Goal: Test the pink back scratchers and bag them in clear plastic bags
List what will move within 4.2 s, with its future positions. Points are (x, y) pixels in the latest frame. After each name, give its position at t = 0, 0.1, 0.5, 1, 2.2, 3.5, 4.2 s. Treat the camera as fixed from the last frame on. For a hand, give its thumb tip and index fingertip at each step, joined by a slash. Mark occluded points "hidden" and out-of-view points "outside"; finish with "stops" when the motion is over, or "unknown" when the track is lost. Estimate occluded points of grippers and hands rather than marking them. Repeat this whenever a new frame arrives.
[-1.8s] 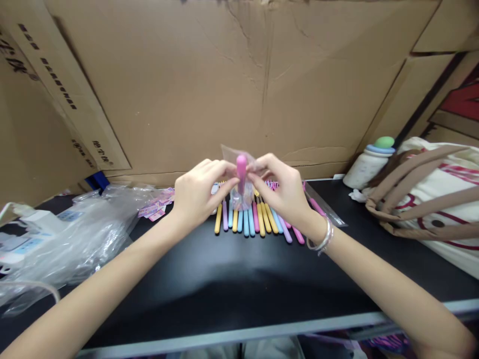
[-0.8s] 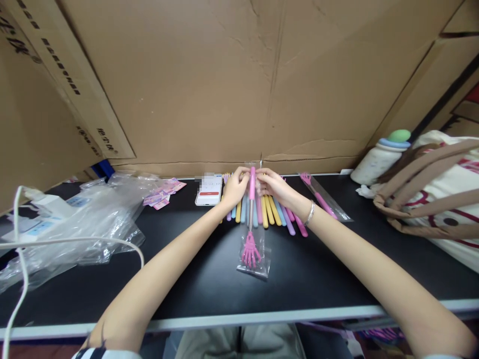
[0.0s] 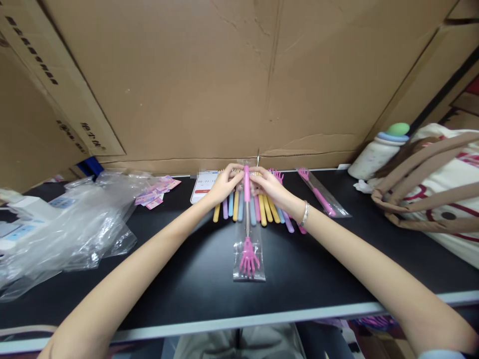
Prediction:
pink back scratcher in clear bag: (248, 215) (247, 216) (246, 220) (241, 223) (232, 234) (226, 238) (227, 238)
left hand: (245, 173)/(246, 171) (244, 176)/(244, 172) (241, 178)/(243, 172) (240, 178)/(240, 175) (237, 177)/(240, 180) (232, 187)/(233, 184) (232, 187)/(233, 183)
right hand: (248, 176)/(247, 173) (247, 178)/(245, 172) (246, 180)/(243, 171) (247, 180)/(247, 176) (249, 187)/(250, 189) (238, 186)/(243, 190) (240, 189)/(239, 186)

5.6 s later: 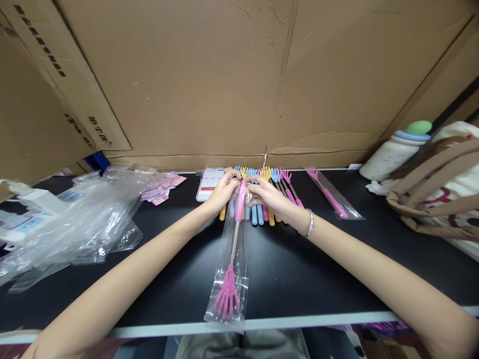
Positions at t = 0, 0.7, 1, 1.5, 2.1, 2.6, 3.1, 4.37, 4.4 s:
pink back scratcher in clear bag: (236, 236) (247, 236) (250, 237) (246, 238) (261, 202) (278, 186) (260, 190) (277, 184) (286, 183)
left hand: (239, 184)/(239, 180) (242, 183)/(240, 182) (242, 184)/(242, 184) (243, 182)/(242, 180) (249, 178)/(250, 181) (261, 204)/(268, 196) (242, 184)/(254, 187) (241, 183)/(252, 176) (242, 184)/(253, 177)
right hand: (247, 187)/(244, 182) (248, 187)/(245, 185) (248, 184)/(244, 185) (245, 186)/(241, 188) (274, 155)/(272, 155) (320, 156)/(318, 153) (313, 184)/(320, 183) (306, 204)/(294, 195) (313, 202)/(302, 193)

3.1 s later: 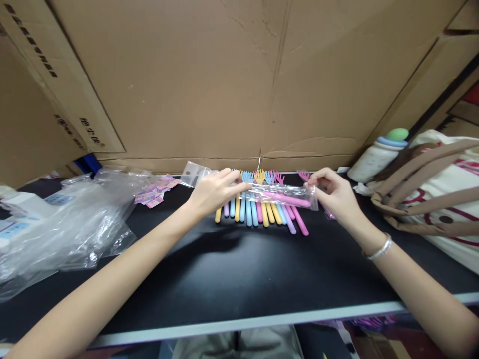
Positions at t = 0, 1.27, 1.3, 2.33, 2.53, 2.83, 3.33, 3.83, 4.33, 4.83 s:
pink back scratcher in clear bag: (256, 192) (273, 186) (281, 185) (329, 195) (334, 196) stops
left hand: (238, 186)/(249, 189) (237, 185)/(248, 178) (238, 186)/(249, 180) (235, 229)/(244, 230) (234, 229)/(244, 230) (236, 230)/(245, 232) (240, 232)/(240, 232) (219, 206)/(215, 207) (140, 180)/(138, 184) (137, 192)/(134, 185)
right hand: (305, 186)/(311, 185) (299, 205)/(288, 197) (305, 203)/(295, 195) unknown

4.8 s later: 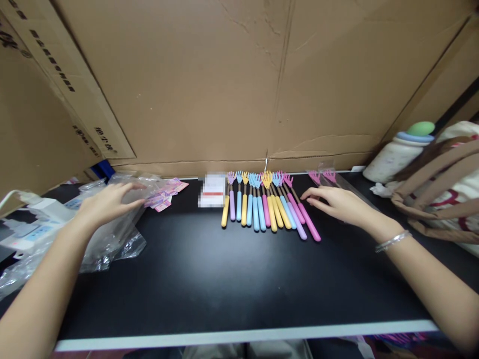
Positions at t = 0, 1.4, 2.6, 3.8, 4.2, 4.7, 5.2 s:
clear plastic bag: hidden (226, 235) (213, 244) (216, 235) (218, 233) (222, 230) (249, 221)
left hand: (145, 197)/(143, 190) (248, 228)/(245, 228) (253, 241)/(248, 240) (257, 241)/(255, 239) (254, 239)/(254, 239) (253, 239)/(256, 238) (245, 226)/(250, 220)
right hand: (309, 199)/(303, 200) (276, 229)/(274, 232) (274, 236)/(269, 238) (270, 237)/(265, 241) (268, 237)/(263, 241) (271, 234)/(265, 237) (291, 207)/(289, 208)

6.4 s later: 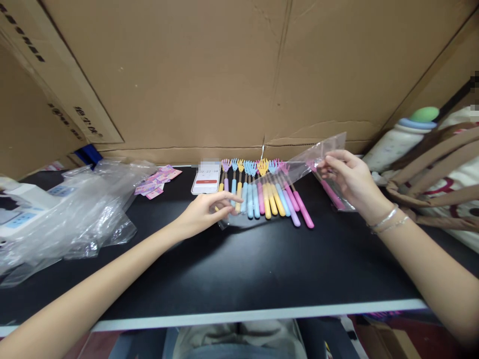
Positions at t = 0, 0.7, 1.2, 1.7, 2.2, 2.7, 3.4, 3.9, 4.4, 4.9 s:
clear plastic bag: (283, 175) (257, 162) (236, 181) (241, 191) (241, 194) (240, 194) (241, 195) (240, 191) (238, 191) (238, 196)
pink back scratcher: (296, 192) (296, 192) (296, 192) (297, 194) (297, 194) (303, 194) (308, 193) (308, 194) (313, 185) (307, 173)
left hand: (233, 209)/(241, 203) (215, 181)/(212, 178) (214, 191)/(224, 192) (233, 216)/(234, 217) (236, 220)/(239, 219) (239, 227)/(241, 222) (238, 226)/(246, 218) (232, 220)/(241, 217) (240, 226)/(243, 219) (239, 226)/(243, 224)
right hand: (324, 159)/(327, 158) (312, 168)/(314, 164) (302, 181)/(299, 177) (298, 191)/(295, 188) (298, 192)/(296, 190) (301, 191)/(303, 193) (308, 194)/(314, 193) (309, 195)/(309, 190) (316, 186)/(316, 183) (309, 179)/(310, 173)

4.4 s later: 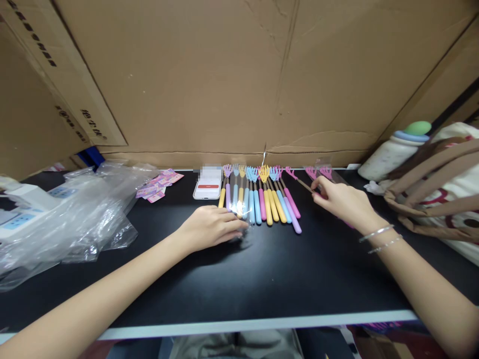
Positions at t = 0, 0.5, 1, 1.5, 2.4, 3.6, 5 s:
pink back scratcher: (314, 192) (308, 181) (289, 205) (291, 263) (300, 260) (298, 277) (304, 268)
left hand: (242, 232)/(245, 226) (241, 232)/(244, 230) (240, 227)/(239, 227) (240, 225)/(238, 226) (240, 226)/(243, 223) (239, 222)/(245, 219) (246, 233)/(257, 230)
right hand: (316, 194)/(315, 190) (310, 187)/(311, 181) (304, 215)/(300, 208) (310, 275)/(307, 270) (315, 277)/(313, 267) (319, 299)/(314, 288) (323, 291)/(317, 276)

